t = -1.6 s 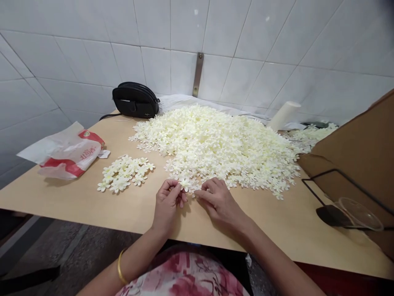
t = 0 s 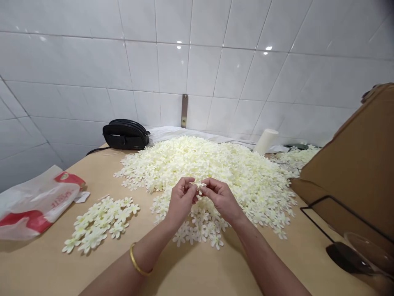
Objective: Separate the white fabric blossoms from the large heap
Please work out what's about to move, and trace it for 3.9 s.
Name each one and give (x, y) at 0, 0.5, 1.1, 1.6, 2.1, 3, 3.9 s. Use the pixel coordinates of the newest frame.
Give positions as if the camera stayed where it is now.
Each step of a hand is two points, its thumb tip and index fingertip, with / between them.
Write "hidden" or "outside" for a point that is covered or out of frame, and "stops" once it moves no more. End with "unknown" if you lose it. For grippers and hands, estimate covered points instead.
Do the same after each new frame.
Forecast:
white fabric blossom: (199, 187) (194, 194) (194, 196) (197, 198) (191, 194) (195, 200) (198, 200)
left hand: (198, 185)/(197, 182) (197, 190)/(197, 202) (196, 197)/(198, 203) (198, 199)/(199, 203) (194, 198)/(193, 200) (194, 196)/(197, 203) (197, 198)/(198, 208)
right hand: (201, 187)/(199, 188) (198, 193)/(194, 195) (197, 198)/(195, 195) (203, 200)/(198, 200) (204, 197)/(196, 189) (206, 194)/(212, 206) (203, 198)/(201, 208)

